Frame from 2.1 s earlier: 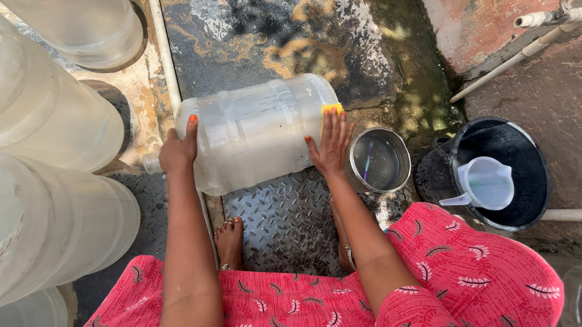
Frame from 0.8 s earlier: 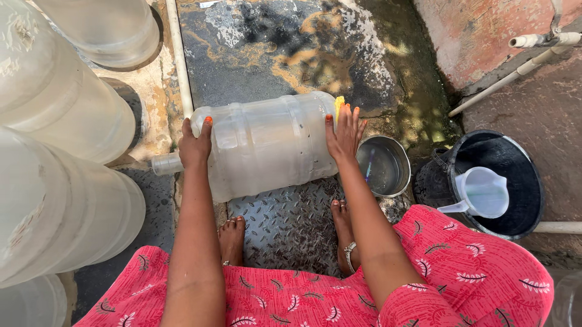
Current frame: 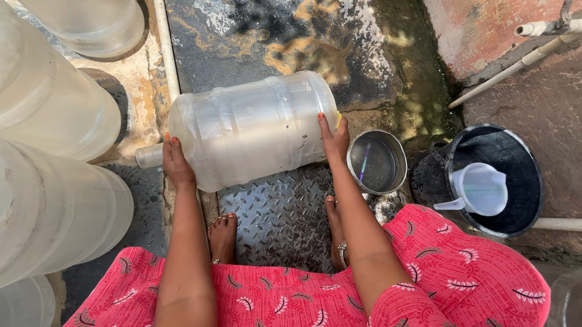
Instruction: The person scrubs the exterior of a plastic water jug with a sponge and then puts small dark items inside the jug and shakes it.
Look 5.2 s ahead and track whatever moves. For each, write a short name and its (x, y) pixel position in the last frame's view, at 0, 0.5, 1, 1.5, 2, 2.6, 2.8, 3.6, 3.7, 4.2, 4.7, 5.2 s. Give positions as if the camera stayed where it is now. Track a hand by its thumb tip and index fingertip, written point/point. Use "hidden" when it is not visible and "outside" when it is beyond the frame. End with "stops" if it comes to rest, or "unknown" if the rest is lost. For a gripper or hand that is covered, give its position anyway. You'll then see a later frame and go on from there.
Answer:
large translucent plastic water jug: (252, 133) (252, 143) (246, 145) (249, 144) (249, 149) (249, 145) (246, 140) (264, 151) (267, 144) (280, 111) (273, 97) (264, 106)
yellow sponge: (339, 119) (245, 115) (319, 121) (266, 138) (325, 107) (220, 141) (300, 115) (221, 79) (232, 76) (301, 160) (330, 196) (338, 224)
left hand: (175, 134)/(164, 131) (194, 130)/(173, 119) (194, 127)/(172, 116) (184, 124)/(168, 115) (190, 144)/(166, 131) (153, 142)/(147, 139) (148, 157)/(132, 161) (256, 138)/(248, 115) (257, 125)/(244, 106) (283, 85)/(259, 69) (269, 50)/(242, 31) (92, 122)/(5, 73)
right hand: (321, 117)/(336, 118) (227, 155)/(250, 120) (293, 144)/(319, 118) (257, 168)/(271, 138) (325, 106)/(333, 107) (223, 166)/(230, 132) (288, 130)/(307, 104) (241, 79)/(227, 62) (250, 79)/(237, 57) (245, 173)/(240, 144) (314, 185)/(315, 170) (406, 124)/(374, 105)

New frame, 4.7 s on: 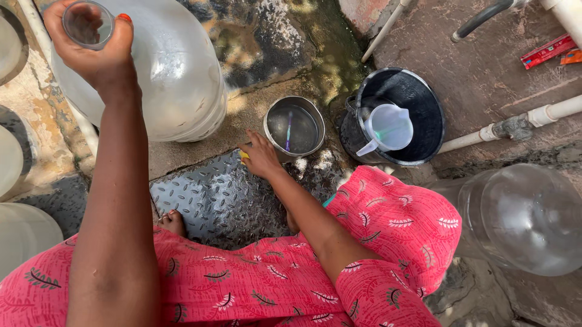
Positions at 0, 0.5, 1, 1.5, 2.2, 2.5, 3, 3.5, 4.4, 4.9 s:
large translucent plastic water jug: (145, 71) (120, 74) (118, 93) (72, 112) (47, 74) (138, 123) (112, 71) (123, 94) (148, 130) (87, 94)
yellow sponge: (244, 155) (252, 180) stops
left hand: (123, 26)/(84, 11) outside outside outside outside outside outside outside outside outside
right hand: (244, 156)/(241, 143) (293, 76)/(269, 68) (305, 52)/(276, 39) (287, 63)/(271, 57) (299, 60)/(261, 64) (245, 97)/(242, 102) (291, 70)/(281, 58) (298, 67)/(278, 50) (258, 100)/(253, 105) (288, 59)/(257, 62)

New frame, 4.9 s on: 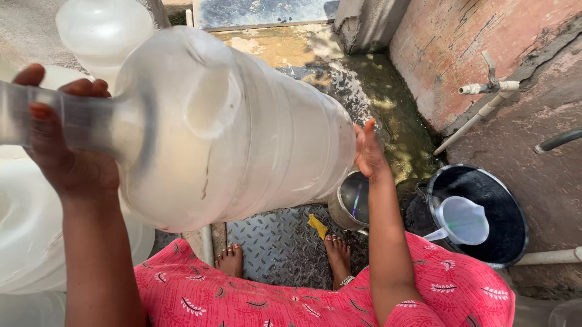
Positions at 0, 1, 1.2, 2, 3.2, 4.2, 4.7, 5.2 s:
large translucent plastic water jug: (223, 132) (233, 150) (228, 131) (243, 123) (236, 127) (246, 159) (240, 150) (250, 115)
left hand: (83, 137)/(71, 104) (140, 134)/(139, 123) (81, 160)/(82, 139) (110, 139)/(88, 101) (60, 190)/(76, 165) (160, 109)/(150, 102) (137, 128)/(137, 123) (70, 162)/(79, 137)
right hand: (371, 129)/(340, 126) (350, 141)/(338, 137) (415, 128)/(398, 100) (387, 131)/(357, 124) (415, 130)/(402, 110) (329, 145)/(317, 146) (338, 147)/(334, 147) (400, 136)/(387, 117)

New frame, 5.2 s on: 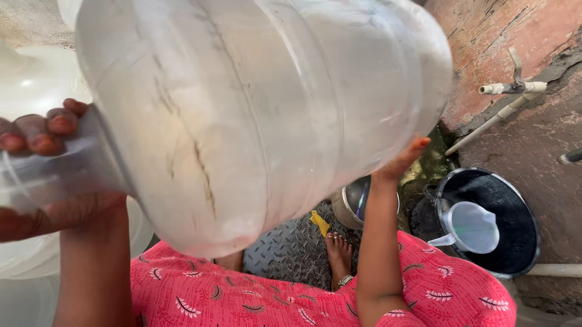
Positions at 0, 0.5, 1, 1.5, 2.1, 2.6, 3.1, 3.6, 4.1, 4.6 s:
large translucent plastic water jug: (255, 109) (221, 123) (241, 160) (248, 145) (251, 135) (238, 116) (246, 125) (240, 151) (256, 165) (249, 110)
left hand: (62, 154)/(71, 127) (49, 148)/(49, 113) (151, 116)/(145, 98) (136, 115)/(137, 100) (123, 128)/(120, 106) (69, 148)/(54, 122) (49, 182)/(61, 151) (157, 113)/(152, 103) (166, 118)/(164, 113) (42, 129)/(20, 95)
right hand: (411, 136)/(397, 115) (405, 128)/(356, 124) (325, 152)/(316, 153) (350, 137)/(346, 141) (359, 145)/(357, 145) (401, 122)/(361, 112) (401, 137)/(391, 117) (335, 148)/(322, 148) (343, 155)/(334, 157) (406, 134)/(371, 119)

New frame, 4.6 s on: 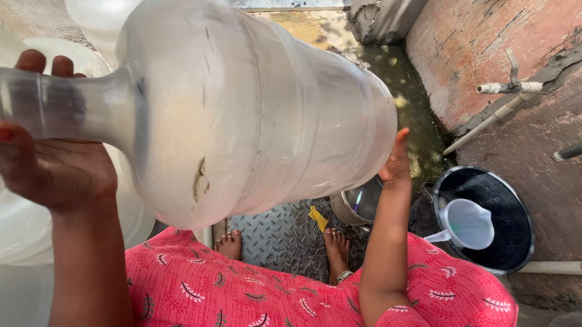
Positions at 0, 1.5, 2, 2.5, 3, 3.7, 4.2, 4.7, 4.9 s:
large translucent plastic water jug: (250, 109) (295, 68) (323, 187) (351, 85) (316, 167) (342, 102) (304, 173) (331, 95) (312, 102)
left hand: (45, 125)/(22, 91) (121, 108)/(135, 105) (197, 160)/(204, 176) (101, 107)/(122, 107) (165, 122)/(175, 155) (122, 108)/(145, 107) (191, 140)/(190, 160) (108, 101)/(128, 108) (151, 108)/(166, 118)
right hand: (405, 135)/(371, 120) (485, 136)/(521, 49) (412, 154)/(415, 175) (521, 139)/(484, 110) (414, 138)/(404, 151) (485, 140)/(456, 115) (389, 143)/(391, 155) (470, 127)/(446, 107) (469, 125)/(449, 106)

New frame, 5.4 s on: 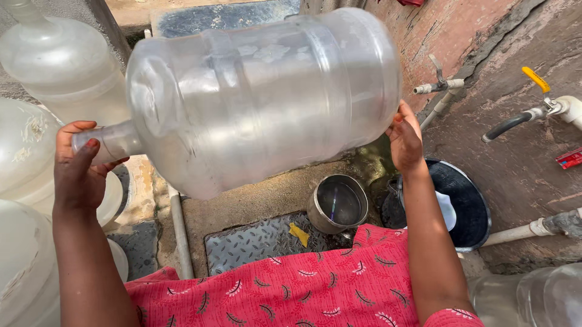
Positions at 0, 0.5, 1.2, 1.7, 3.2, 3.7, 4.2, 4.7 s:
large translucent plastic water jug: (259, 102) (267, 118) (258, 80) (270, 146) (252, 89) (260, 123) (250, 111) (264, 113)
left hand: (92, 140)/(94, 131) (103, 140)/(120, 147) (73, 140)/(75, 128) (134, 154)/(149, 171) (67, 146)/(58, 132) (94, 137)/(116, 149) (73, 155)/(71, 140) (93, 144)/(107, 148)
right hand: (396, 117)/(380, 103) (415, 126)/(388, 109) (430, 126)/(401, 100) (381, 127)/(375, 118) (410, 122)/(396, 98) (398, 117)/(375, 106) (396, 131)/(386, 106) (411, 121)/(386, 107)

